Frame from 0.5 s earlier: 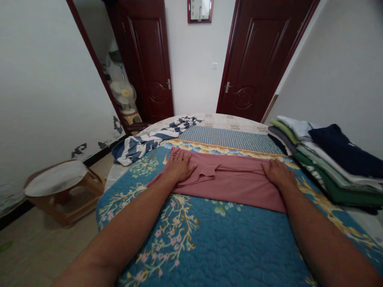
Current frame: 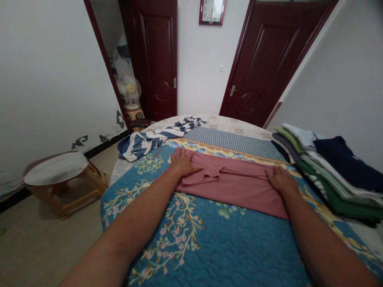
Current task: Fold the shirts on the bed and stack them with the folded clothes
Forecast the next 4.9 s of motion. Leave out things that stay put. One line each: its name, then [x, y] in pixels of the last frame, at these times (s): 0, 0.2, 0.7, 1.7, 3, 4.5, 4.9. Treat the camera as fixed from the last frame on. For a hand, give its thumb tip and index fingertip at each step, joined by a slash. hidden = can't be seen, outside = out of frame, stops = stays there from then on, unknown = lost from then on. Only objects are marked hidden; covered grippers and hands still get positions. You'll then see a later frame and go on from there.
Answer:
left hand: [203, 168]/[193, 152] [203, 168]/[193, 152] [218, 185]/[221, 172] [213, 175]/[215, 167] [205, 171]/[201, 172] [208, 165]/[204, 170] [206, 167]/[204, 171]
right hand: [268, 169]/[272, 167] [269, 169]/[273, 167] [244, 167]/[245, 155] [292, 185]/[294, 183] [292, 188]/[295, 192] [290, 177]/[288, 184] [290, 178]/[289, 183]

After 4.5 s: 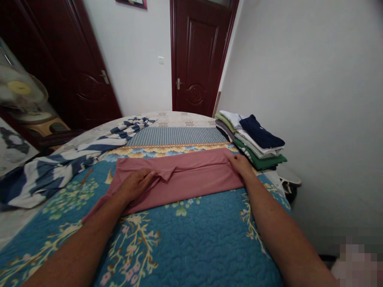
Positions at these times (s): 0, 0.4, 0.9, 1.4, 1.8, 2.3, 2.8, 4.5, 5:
pink shirt: [178, 179] [179, 178] [169, 179] [162, 182] [160, 182] [160, 181] [162, 179] stops
left hand: [156, 173]/[156, 178] [156, 175]/[157, 179] [156, 176]/[158, 177] [156, 176]/[158, 178] [157, 177]/[160, 176] [174, 184]/[180, 176] [192, 191]/[199, 180] [185, 166]/[185, 165] [186, 164]/[186, 161]
right hand: [230, 156]/[230, 162] [230, 157]/[231, 160] [210, 153]/[209, 152] [186, 166]/[186, 166] [184, 163]/[182, 165] [202, 165]/[197, 166] [197, 161]/[190, 155] [193, 178]/[192, 176] unknown

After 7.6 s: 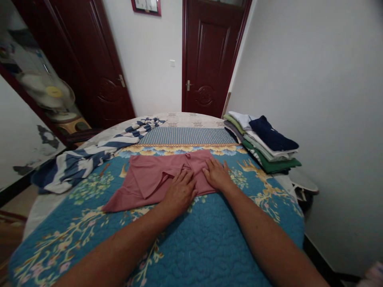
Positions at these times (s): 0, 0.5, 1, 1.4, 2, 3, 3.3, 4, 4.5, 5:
pink shirt: [169, 176] [169, 176] [169, 176] [169, 176] [169, 176] [173, 178] [175, 177] [201, 174] [188, 176] [182, 177]
left hand: [197, 190]/[198, 180] [197, 191]/[197, 185] [196, 191]/[197, 186] [196, 190]/[197, 187] [200, 195]/[206, 187] [129, 171]/[127, 177] [133, 170]/[132, 176] [150, 172]/[148, 174] stops
right hand: [203, 169]/[205, 161] [195, 159]/[199, 152] [199, 155]/[201, 150] [204, 174]/[208, 163] [217, 172]/[218, 165] [211, 161]/[214, 169] [213, 162]/[213, 165] [236, 159]/[237, 160] [206, 153]/[207, 150] [194, 188]/[198, 182]

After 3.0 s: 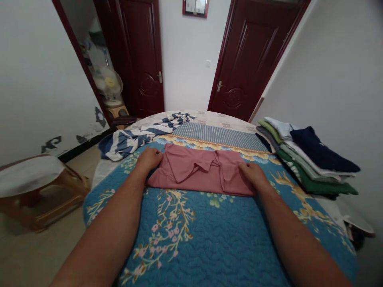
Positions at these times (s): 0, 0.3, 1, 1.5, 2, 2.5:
pink shirt: [200, 170] [203, 170] [226, 173] [217, 171] [212, 170] [213, 171]
left hand: [164, 155]/[161, 160] [169, 155]/[166, 159] [184, 159]/[180, 161] stops
right hand: [239, 163]/[241, 171] [242, 164]/[241, 167] [270, 166]/[270, 168] [239, 153]/[240, 150] [223, 184]/[227, 179] [217, 185]/[218, 183]

